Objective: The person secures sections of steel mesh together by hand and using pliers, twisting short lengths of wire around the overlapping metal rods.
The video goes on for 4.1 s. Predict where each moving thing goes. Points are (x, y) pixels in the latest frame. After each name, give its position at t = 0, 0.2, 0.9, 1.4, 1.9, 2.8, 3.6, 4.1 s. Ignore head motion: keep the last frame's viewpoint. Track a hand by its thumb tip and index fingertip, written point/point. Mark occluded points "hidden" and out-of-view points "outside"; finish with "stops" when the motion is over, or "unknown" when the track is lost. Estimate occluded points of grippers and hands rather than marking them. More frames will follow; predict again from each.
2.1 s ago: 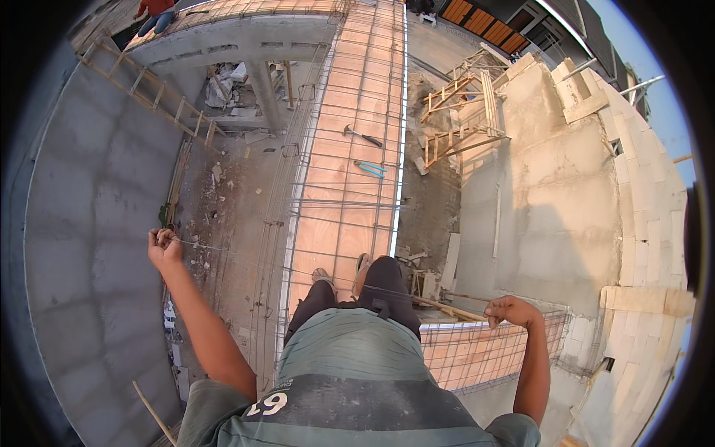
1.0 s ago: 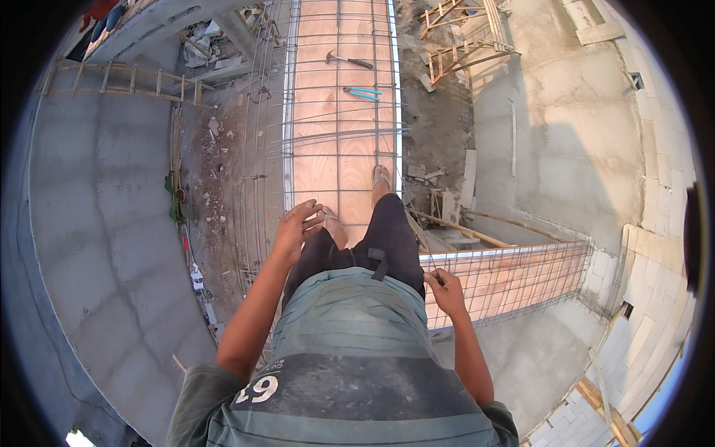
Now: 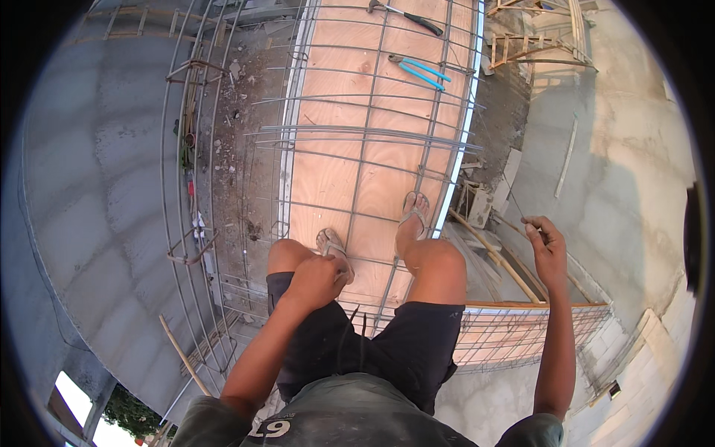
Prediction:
bundle of thin steel rods: (366, 134) (366, 134) (362, 130) (323, 146) (335, 180) (356, 181) stops
single thin steel rod: (369, 98) (369, 98) (369, 98) (369, 98) (369, 98) (332, 116) (373, 108) (364, 119)
thin tie wire: (512, 196) (404, 126) (334, 182) (327, 186) (330, 198) (330, 200) (334, 194) (335, 192)
left hand: (344, 275)/(341, 272) (373, 172)/(370, 168) (373, 202)/(373, 203) (378, 213)/(377, 214) (374, 217)/(374, 217) (376, 221)/(370, 220) (380, 218)/(378, 218) (381, 218)/(379, 218)
right hand: (526, 227)/(522, 225) (460, 169)/(459, 163) (395, 145)/(392, 126) (382, 158)/(390, 156) (379, 188)/(381, 181) (337, 120)/(342, 118) (419, 136)/(424, 135) (421, 147)/(426, 147)

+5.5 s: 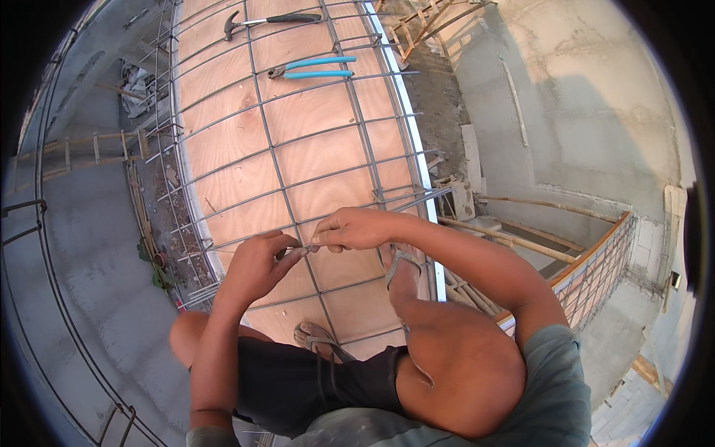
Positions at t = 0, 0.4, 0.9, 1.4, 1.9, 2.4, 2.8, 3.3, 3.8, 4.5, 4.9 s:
blue-handled pliers: (313, 68) (313, 68) (313, 68) (313, 68) (313, 68) (305, 71) (311, 71) (303, 147) (315, 143) (308, 125) (308, 125)
thin tie wire: (304, 249) (298, 206) (413, 222) (416, 215) (416, 193) (439, 219) (440, 233) (453, 226) (453, 254) (428, 226) (425, 225)
left hand: (300, 252)/(297, 249) (359, 246)/(351, 242) (390, 228)/(397, 209) (350, 237)/(345, 228) (347, 250)/(342, 239) (301, 91)/(309, 66) (297, 85)/(312, 62) (288, 150)/(319, 146) (299, 146)/(324, 146) (427, 198)/(430, 191) (418, 188)/(420, 185)
right hand: (318, 241)/(319, 244) (434, 255)/(431, 254) (433, 233)/(427, 225) (424, 227)/(417, 224) (425, 212)/(418, 201) (445, 232)/(441, 222) (446, 248)/(442, 236) (456, 244)/(456, 232) (456, 270)/(455, 259) (434, 257)/(429, 244) (433, 253)/(426, 245)

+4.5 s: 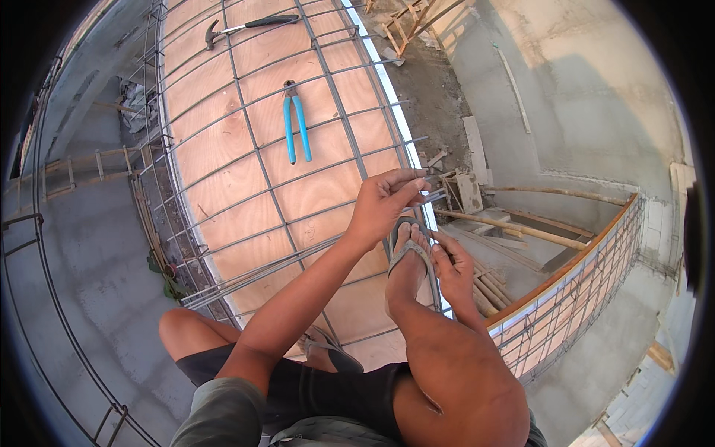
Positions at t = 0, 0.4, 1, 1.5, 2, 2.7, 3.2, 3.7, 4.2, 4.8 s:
single thin steel rod: (293, 181) (293, 181) (293, 181) (293, 181) (301, 177) stops
thin tie wire: (426, 212) (422, 211) (441, 212) (443, 212) (446, 189) (418, 154) (402, 154) (385, 145) (389, 144) (397, 150)
left hand: (420, 181)/(424, 174) (410, 172)/(413, 170) (432, 208)/(432, 205) (391, 182)/(393, 171) (392, 155)/(387, 151) (394, 150)/(393, 143) (392, 154)/(391, 147) (390, 153)/(387, 147) (392, 148)/(389, 141) (392, 148)/(393, 143)
right hand: (435, 246)/(429, 232) (434, 242)/(426, 234) (452, 225)/(449, 211) (456, 224)/(452, 216) (465, 184)/(463, 181) (430, 158)/(423, 153) (417, 160)/(410, 156) (409, 160)/(404, 157) stops

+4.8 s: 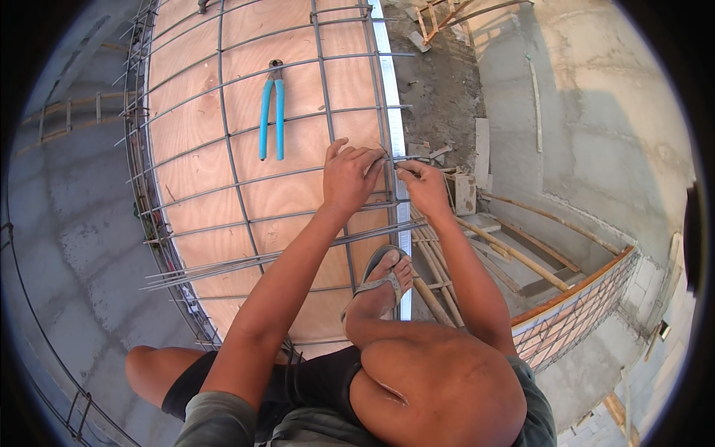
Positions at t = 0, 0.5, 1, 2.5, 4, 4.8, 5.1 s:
blue-handled pliers: (273, 110) (273, 110) (273, 110) (273, 110) (438, 186) (426, 167) (427, 164)
thin tie wire: (388, 159) (394, 163) (494, 155) (400, 161) (393, 161) (388, 165) (386, 163)
left hand: (380, 161)/(382, 155) (392, 171)/(391, 156) (397, 165)/(395, 162) (391, 151)/(388, 153) (460, 247)/(455, 206) (435, 224)/(432, 206) (441, 217)/(438, 201)
right hand: (400, 172)/(397, 167) (394, 168)/(394, 169) (390, 134)/(399, 129) (386, 182)/(387, 168) (460, 191)/(467, 178) (463, 174)/(461, 176) (464, 173)/(461, 175)

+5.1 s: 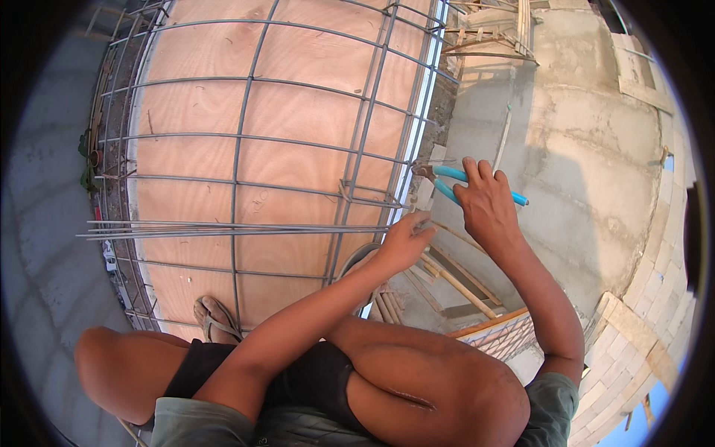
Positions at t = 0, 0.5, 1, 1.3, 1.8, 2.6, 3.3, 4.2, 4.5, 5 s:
blue-handled pliers: (460, 183) (461, 174) (455, 161) (454, 156) (453, 156) (453, 156) (450, 206) (462, 166) (459, 159) (458, 177)
thin tie wire: (411, 168) (411, 166) (408, 164) (410, 164) (412, 163) (409, 163) (459, 266) (467, 169) (457, 160) (502, 233)
left hand: (432, 230)/(427, 215) (441, 203)/(431, 181) (449, 183)/(452, 171) (455, 178)/(459, 165) (451, 171)/(466, 156) (356, 136)/(345, 137) (355, 129)/(339, 139) stops
right hand: (471, 198)/(467, 199) (473, 187)/(474, 188) (475, 178)/(473, 175) (472, 163)/(468, 157) (470, 159)/(468, 149) (476, 152)/(478, 153) (442, 228)/(451, 227) (502, 166)/(499, 162) (502, 159)/(490, 146) (482, 202)/(495, 201)

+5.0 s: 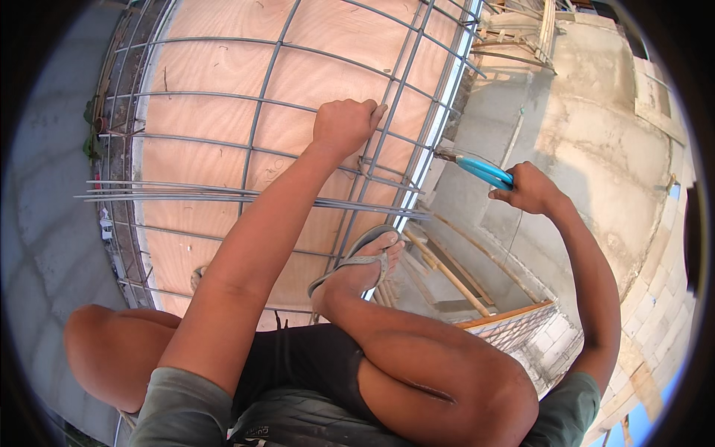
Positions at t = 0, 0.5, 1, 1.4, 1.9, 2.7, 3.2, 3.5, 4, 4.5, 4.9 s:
blue-handled pliers: (480, 169) (475, 175) (475, 181) (468, 203) (464, 197) (474, 207) (440, 186) (440, 176) (411, 166) (390, 155) (385, 15)
single thin steel rod: (278, 103) (279, 103) (280, 102) (294, 105) stops
thin tie wire: (517, 229) (503, 252) (513, 248) (509, 272) (488, 359) (458, 269) (419, 273) (426, 263) (411, 255) (444, 242) (434, 244)
left hand: (385, 109)/(366, 116) (386, 110)/(366, 117) (385, 110)/(366, 117) (426, 160)/(416, 164) (455, 154)/(463, 172) (486, 176)/(486, 187) (457, 141)/(464, 164) (455, 141)/(454, 159) (423, 137)/(415, 140) (394, 140)/(397, 134) (385, 38)/(386, 15)
right hand: (498, 197)/(511, 198) (500, 201)/(502, 185) (481, 205)/(493, 206) (468, 218)/(463, 231) (475, 233)/(487, 217) (461, 253)/(482, 233) (442, 275)/(435, 265) (430, 273)/(419, 265) (414, 263)/(403, 257) (457, 257)/(445, 248) (443, 257)/(430, 245)

